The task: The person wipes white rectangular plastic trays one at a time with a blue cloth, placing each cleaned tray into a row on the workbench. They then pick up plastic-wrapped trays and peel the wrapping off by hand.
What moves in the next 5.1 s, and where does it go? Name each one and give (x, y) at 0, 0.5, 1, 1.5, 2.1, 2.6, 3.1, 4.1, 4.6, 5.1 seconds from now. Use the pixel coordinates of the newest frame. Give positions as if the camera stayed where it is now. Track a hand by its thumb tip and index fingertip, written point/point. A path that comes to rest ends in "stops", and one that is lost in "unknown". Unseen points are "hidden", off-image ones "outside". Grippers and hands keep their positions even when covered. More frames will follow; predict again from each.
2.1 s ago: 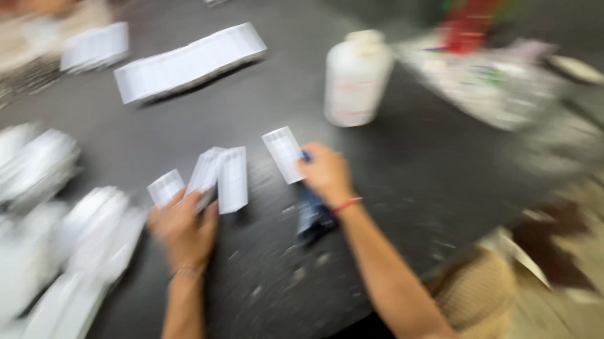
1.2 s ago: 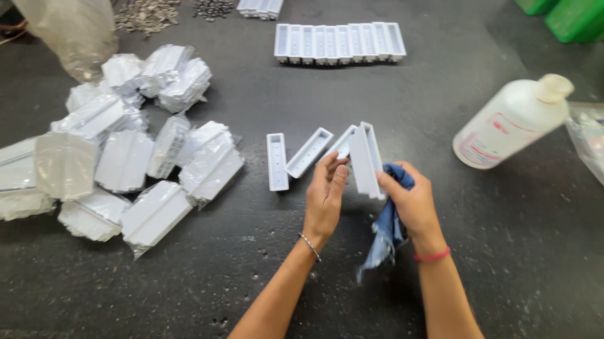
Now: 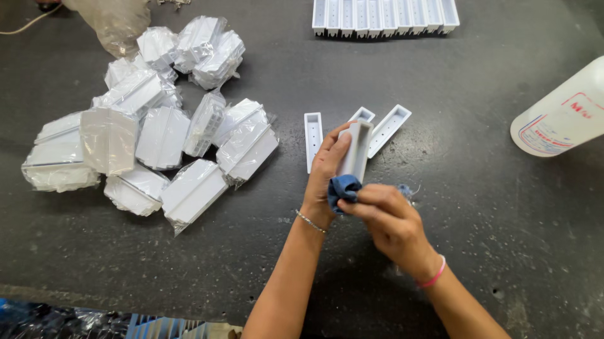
white rectangular plastic tray: (356, 156) (361, 165) (340, 154) (371, 171) (340, 155) (352, 162) (346, 162) (376, 165) (323, 140) (339, 141)
blue denim cloth: (347, 191) (366, 180) (353, 184) (368, 167) (347, 188) (410, 185) (368, 192) (419, 182) (349, 197) (379, 207)
left hand: (349, 136)/(360, 127) (348, 133)/(364, 125) (318, 129)/(337, 124) (355, 140)/(369, 132) (322, 130)/(343, 128) (344, 140)/(365, 124) (340, 136)/(356, 110) (360, 140)/(373, 125) (299, 125)/(325, 114) (309, 128)/(335, 108)
right hand: (357, 210)/(343, 201) (377, 191)/(370, 182) (373, 195)/(361, 193) (378, 187)/(368, 177) (361, 207)/(349, 199) (421, 158)/(423, 136) (369, 193)/(359, 173) (427, 160)/(431, 139) (359, 204)/(344, 189) (378, 190)/(370, 165)

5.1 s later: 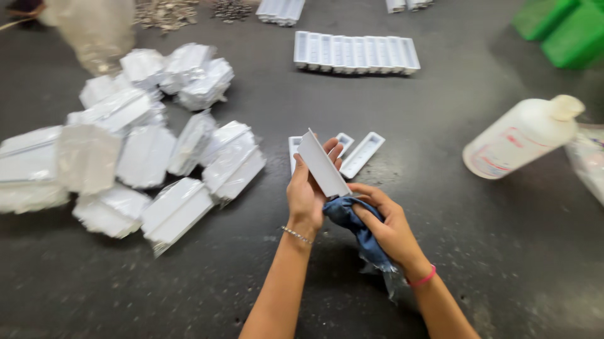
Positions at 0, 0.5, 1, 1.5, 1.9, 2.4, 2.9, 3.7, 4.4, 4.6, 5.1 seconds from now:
white rectangular plastic tray: (323, 165) (417, 123) (430, 77) (422, 55) stops
white rectangular plastic tray: (362, 154) (362, 154) (362, 154) (362, 154) (362, 154) (368, 157) (389, 175) (397, 166) stops
blue denim cloth: (359, 226) (430, 184) (434, 129) (430, 119) (437, 180) (439, 199) (432, 203) (389, 201) (396, 194) (393, 195) (438, 181)
left hand: (294, 153)/(317, 135) (306, 154)/(297, 139) (285, 142)/(288, 139) (286, 141)/(289, 139) (358, 158)/(352, 145) (359, 184)/(354, 157) (396, 186)/(379, 157) (369, 176)/(374, 180) (370, 173)/(368, 158) (386, 185)/(382, 157) (398, 209)/(366, 158)
right hand: (357, 210)/(350, 187) (434, 152)/(438, 141) (435, 90)/(438, 83) (428, 87)/(434, 69) (440, 149)/(441, 134) (453, 162)/(433, 155) (439, 166)/(433, 159) (409, 175)/(383, 175) (415, 169)/(403, 169) (405, 174)/(396, 169) (444, 158)/(449, 145)

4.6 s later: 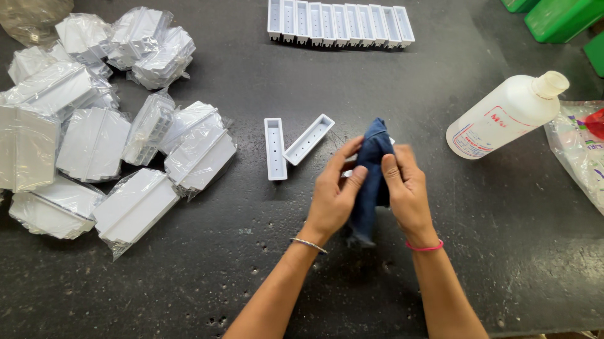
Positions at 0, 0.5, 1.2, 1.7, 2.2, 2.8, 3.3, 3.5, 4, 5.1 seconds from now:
white rectangular plastic tray: (374, 150) (374, 150) (358, 166) (372, 155) (365, 163) (372, 161) (374, 160) (373, 161) (356, 176) (353, 187)
blue denim cloth: (371, 179) (417, 163) (385, 179) (375, 196) (393, 188) (419, 159) (425, 191) (432, 190) (374, 177) (369, 198)
left hand: (364, 168)/(360, 138) (377, 192)/(343, 139) (361, 179)/(341, 135) (352, 177)/(337, 132) (363, 181)/(342, 134) (360, 182)/(343, 135) (360, 177)/(341, 135) (366, 165)/(345, 138) (352, 144)/(352, 146) (345, 151)/(366, 158)
right hand: (384, 157)/(374, 150) (424, 138)/(429, 124) (382, 148)/(376, 138) (362, 167)/(360, 155) (393, 164)/(386, 149) (418, 132)/(417, 122) (426, 162)/(433, 152) (437, 164)/(442, 155) (374, 162)/(377, 142) (368, 181)/(368, 168)

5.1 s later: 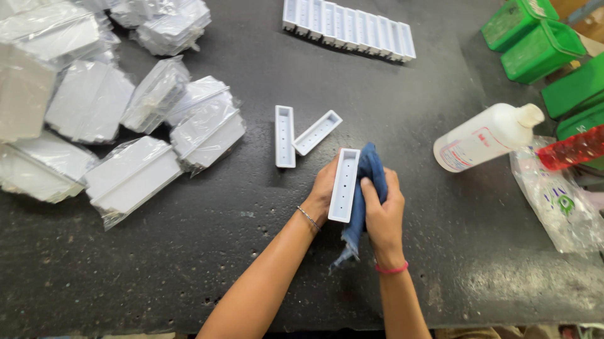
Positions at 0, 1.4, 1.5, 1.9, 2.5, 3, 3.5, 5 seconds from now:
white rectangular plastic tray: (343, 185) (386, 91) stops
white rectangular plastic tray: (317, 132) (317, 132) (317, 132) (350, 154) (348, 156) (342, 161) stops
blue denim cloth: (364, 196) (392, 162) (397, 165) (543, 127) (503, 136) (536, 190) (532, 203) (386, 184)
white plastic bottle with red label: (485, 137) (485, 137) (485, 137) (485, 137) (476, 137) (526, 141) (522, 158) (494, 155)
left hand: (340, 150)/(358, 159) (318, 149)/(318, 115) (317, 146)/(315, 119) (338, 159)/(341, 141) (336, 153)/(337, 145) (326, 141)/(327, 137) (324, 141)/(325, 139) (328, 151)/(336, 146)
right hand: (365, 179)/(366, 168) (396, 136)/(403, 119) (407, 136)/(413, 123) (556, 108)/(562, 93) (516, 108)/(525, 102) outside/(575, 132) outside/(587, 156) (407, 155)/(382, 146)

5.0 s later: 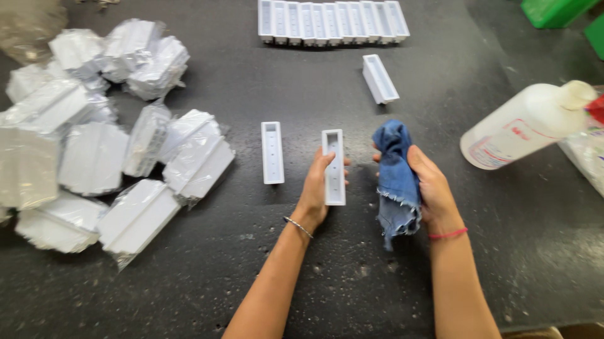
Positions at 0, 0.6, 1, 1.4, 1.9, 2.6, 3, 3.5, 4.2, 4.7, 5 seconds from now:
white rectangular plastic tray: (333, 168) (345, 172) (346, 191) (326, 172) (337, 187) (334, 173) (307, 164) (329, 180) (314, 172) (327, 179) (328, 180)
blue denim cloth: (396, 179) (393, 177) (366, 162) (309, 229) (352, 159) (334, 181) (352, 207) (370, 171) (305, 235) (384, 180) (382, 179)
left hand: (329, 155)/(339, 147) (330, 153)/(343, 141) (347, 162)/(356, 150) (316, 146)/(326, 131) (331, 155)/(343, 143) (320, 150)/(331, 137) (290, 140)/(315, 137) (318, 155)/(338, 149) (302, 144)/(320, 126) (315, 151)/(330, 138) (312, 155)/(333, 160)
right hand: (413, 145)/(387, 139) (405, 150)/(398, 133) (372, 166)/(369, 148) (333, 224)/(315, 223) (363, 170)/(357, 154) (355, 188)/(341, 177) (362, 207)/(350, 198) (368, 168)/(370, 150) (328, 243)/(313, 234) (389, 156)/(386, 143) (385, 158)/(384, 143)

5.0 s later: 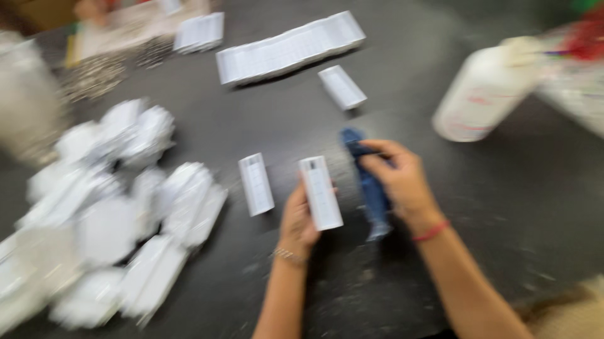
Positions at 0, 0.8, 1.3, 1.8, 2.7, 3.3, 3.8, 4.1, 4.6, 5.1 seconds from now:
white rectangular plastic tray: (321, 193) (323, 213) (324, 209) (324, 213) (278, 190) (285, 191) (329, 185) (328, 190) (258, 179) (278, 179)
blue denim cloth: (368, 179) (335, 185) (340, 185) (331, 183) (316, 207) (323, 203) (350, 181) (336, 187) (345, 213) (326, 229)
left hand: (300, 175)/(322, 173) (305, 181)/(319, 173) (307, 182)/(318, 184) (309, 184)/(318, 180) (242, 192)/(259, 177) (244, 186)/(266, 174) (297, 172)/(312, 161) (304, 172)/(321, 156) (222, 179)/(238, 156) (242, 172)/(268, 151)
right hand: (364, 159)/(360, 145) (332, 182)/(330, 168) (337, 176)/(334, 165) (332, 182)/(329, 169) (319, 210)/(314, 195) (323, 203)/(318, 190) (349, 172)/(350, 156) (334, 184)/(328, 167) (334, 210)/(321, 191) (317, 228)/(301, 202)

